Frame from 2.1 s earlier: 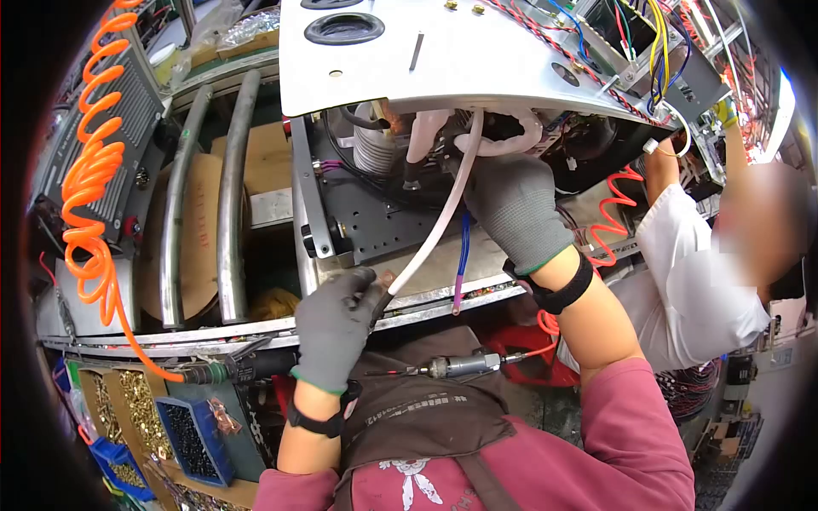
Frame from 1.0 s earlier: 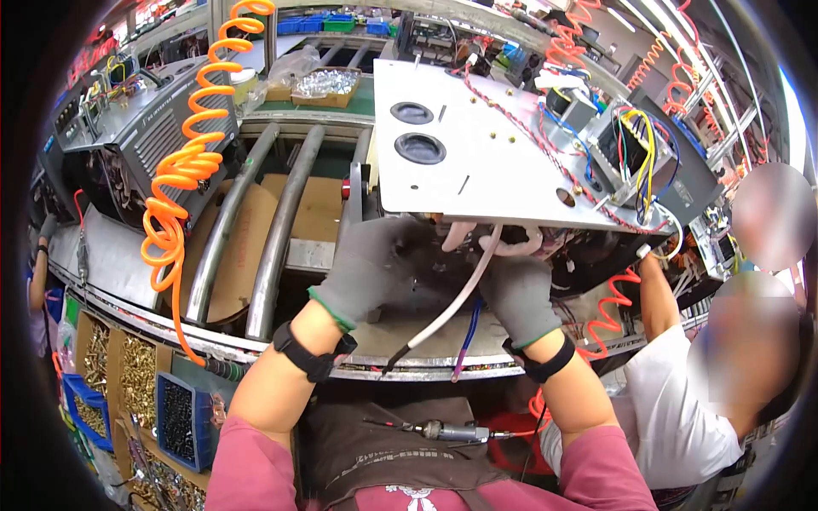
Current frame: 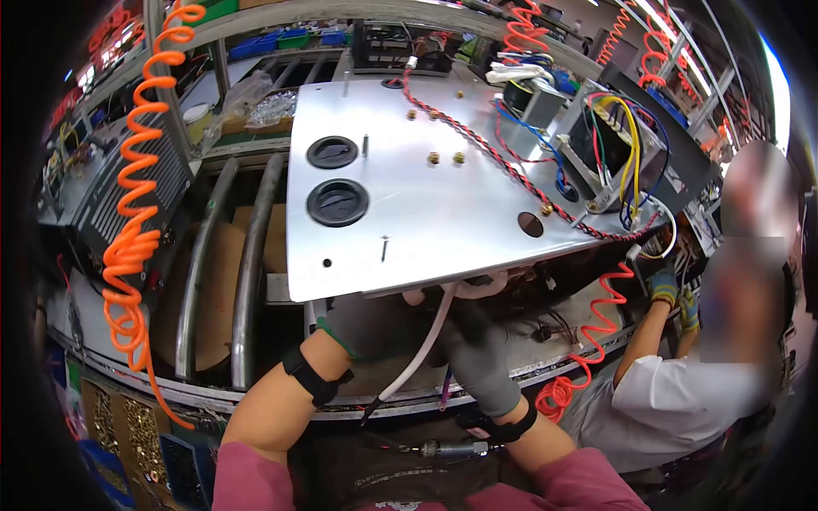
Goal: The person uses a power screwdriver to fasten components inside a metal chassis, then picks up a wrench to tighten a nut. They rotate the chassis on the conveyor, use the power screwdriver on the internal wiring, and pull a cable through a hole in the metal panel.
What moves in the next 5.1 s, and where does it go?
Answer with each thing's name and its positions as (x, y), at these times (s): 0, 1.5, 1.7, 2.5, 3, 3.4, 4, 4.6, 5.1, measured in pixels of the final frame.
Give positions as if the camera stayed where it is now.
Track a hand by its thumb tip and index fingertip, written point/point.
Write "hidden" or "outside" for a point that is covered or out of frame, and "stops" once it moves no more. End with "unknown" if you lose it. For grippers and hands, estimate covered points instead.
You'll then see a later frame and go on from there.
left hand: (416, 297)/(424, 277) (425, 292)/(427, 287) (430, 299)/(434, 288) (435, 297)/(442, 285) (412, 308)/(422, 272) (397, 293)/(412, 266) (389, 292)/(409, 271) (423, 302)/(432, 290) (420, 302)/(424, 286)
right hand: (439, 324)/(437, 299) (442, 301)/(426, 287) (432, 293)/(415, 284) (430, 293)/(413, 288) (434, 297)/(420, 290) (430, 296)/(420, 289) (426, 293)/(415, 288) (425, 295)/(418, 280) (416, 292)/(421, 273)

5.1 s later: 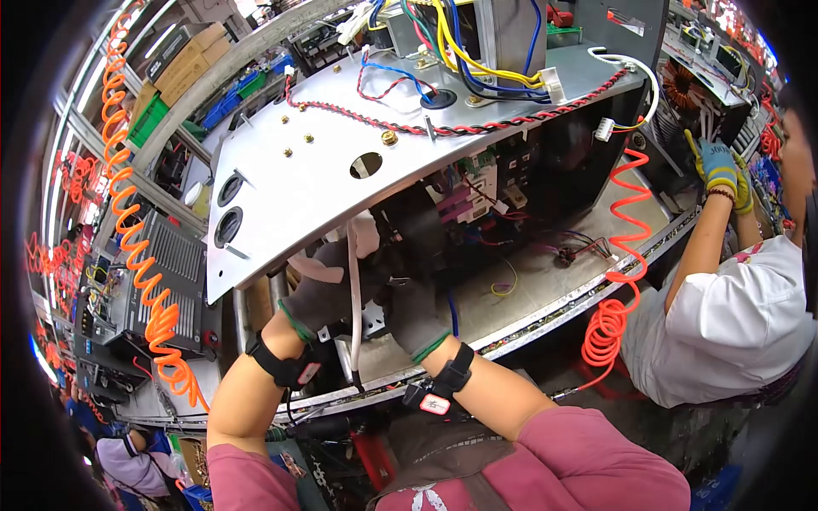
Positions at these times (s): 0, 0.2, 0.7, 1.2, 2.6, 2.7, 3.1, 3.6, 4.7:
left hand: (375, 278)/(369, 262) (372, 284)/(374, 266) (366, 305)/(367, 283) (340, 263)/(337, 232) (341, 251)/(356, 247) (337, 246)/(350, 247) (336, 244)/(339, 224) (346, 262)/(349, 243) (348, 222)/(362, 226)
right hand: (387, 266)/(386, 246) (392, 250)/(383, 244) (391, 256)/(382, 267) (391, 255)/(382, 268) (388, 246)/(376, 253) (390, 243)/(378, 250) (387, 245)/(376, 252) (388, 247)/(378, 258) (394, 242)/(382, 254)

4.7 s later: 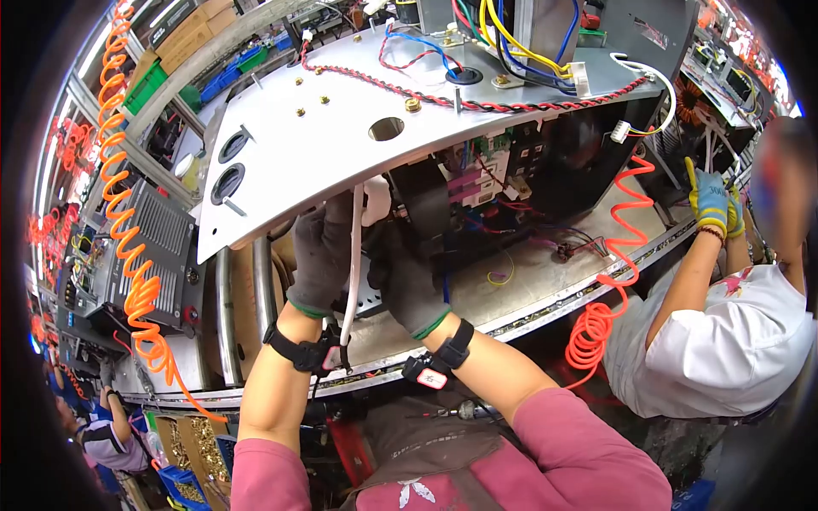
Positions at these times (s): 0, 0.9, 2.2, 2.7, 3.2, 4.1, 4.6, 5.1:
left hand: (343, 200)/(357, 205) (362, 198)/(366, 190) (355, 207)/(372, 206) (361, 216)/(376, 208) (222, 489)/(217, 479) outside outside (256, 397)/(262, 388)
right hand: (387, 225)/(374, 237) (400, 230)/(414, 227) (441, 210)/(433, 180) (441, 200)/(437, 179) (455, 173)/(448, 151) (411, 218)/(424, 208) (408, 216)/(420, 216) (409, 216)/(418, 218)

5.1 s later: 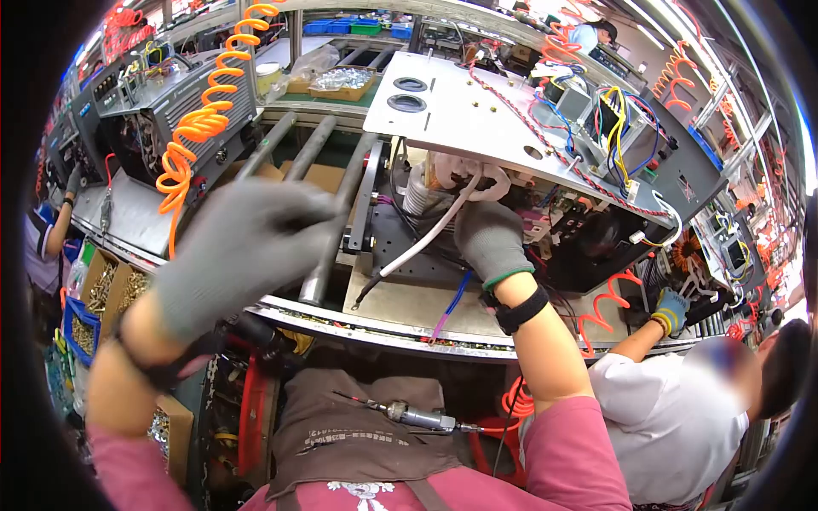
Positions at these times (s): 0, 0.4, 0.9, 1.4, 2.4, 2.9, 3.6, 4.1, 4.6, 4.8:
left hand: (326, 247)/(330, 246) (436, 223)/(448, 218) (444, 210)/(456, 205) (410, 199)/(415, 186) (448, 203)/(445, 195) (433, 190)/(435, 176) (402, 177)/(412, 181) (424, 192)/(428, 192) (425, 209)/(435, 197) (424, 214)/(439, 201)
right hand: (465, 216)/(468, 222) (464, 217)/(472, 209) (474, 230)/(476, 206) (474, 221)/(476, 208) (463, 227)/(465, 221) (446, 245)/(466, 223) (463, 235)/(464, 217) (468, 237)/(467, 217) (466, 236)/(466, 216) (461, 241)/(461, 216)

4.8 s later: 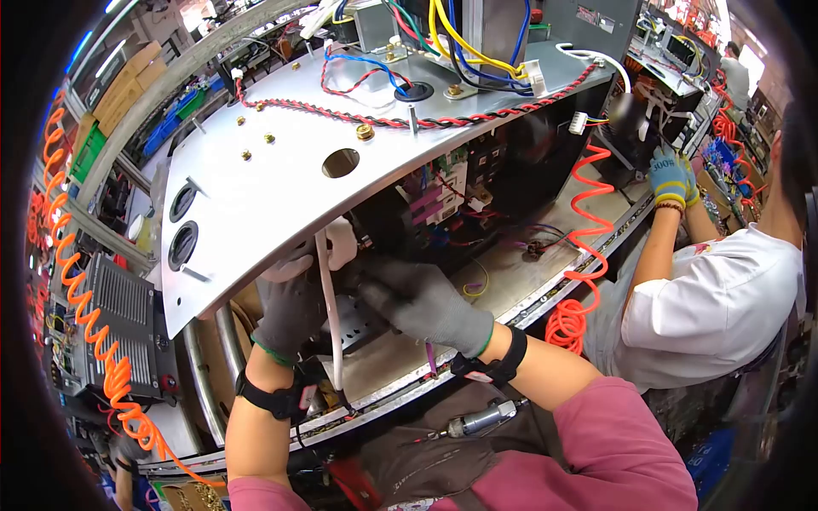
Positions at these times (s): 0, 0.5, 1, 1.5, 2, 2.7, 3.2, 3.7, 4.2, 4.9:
silver pneumatic screwdriver: (482, 420) (482, 420) (482, 420) (482, 420) (473, 424) (486, 420) (475, 380) (452, 363) (431, 388) (406, 380)
left hand: (323, 280)/(325, 255) (325, 263)/(330, 229) (324, 260)/(328, 243) (333, 263)/(331, 246) (335, 261)/(332, 243) (319, 268)/(326, 252) (312, 262)/(327, 239) (315, 263)/(324, 236) (316, 255)/(321, 229) (327, 253)/(333, 229)
right hand: (371, 294)/(352, 265) (359, 286)/(355, 270) (330, 256)/(342, 242) (403, 299)/(400, 278) (453, 436)/(453, 418) (486, 442)/(484, 421) (464, 407)/(470, 383) (435, 377)/(444, 361) (438, 384)/(416, 385) (400, 383)/(387, 376)

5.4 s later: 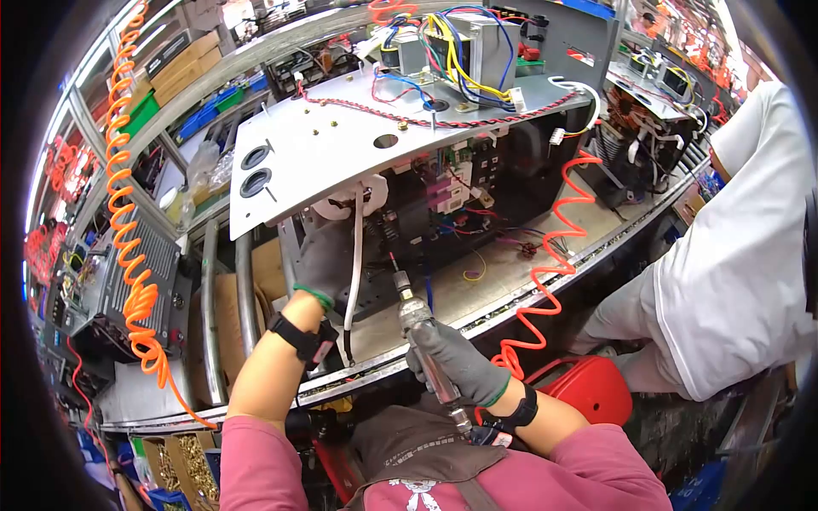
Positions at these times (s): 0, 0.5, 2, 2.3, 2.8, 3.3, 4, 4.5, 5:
silver pneumatic screwdriver: (428, 350) (436, 346) (444, 357) (442, 362) (418, 351) (416, 356) (413, 354) (425, 355) (436, 349)
left hand: (368, 243)/(359, 221) (377, 222)/(358, 204) (357, 204)/(361, 194) (364, 214)/(368, 195) (363, 229)/(363, 206) (363, 221)/(364, 204) (366, 228)/(364, 211) (365, 227)/(360, 207) (402, 300)/(397, 285)

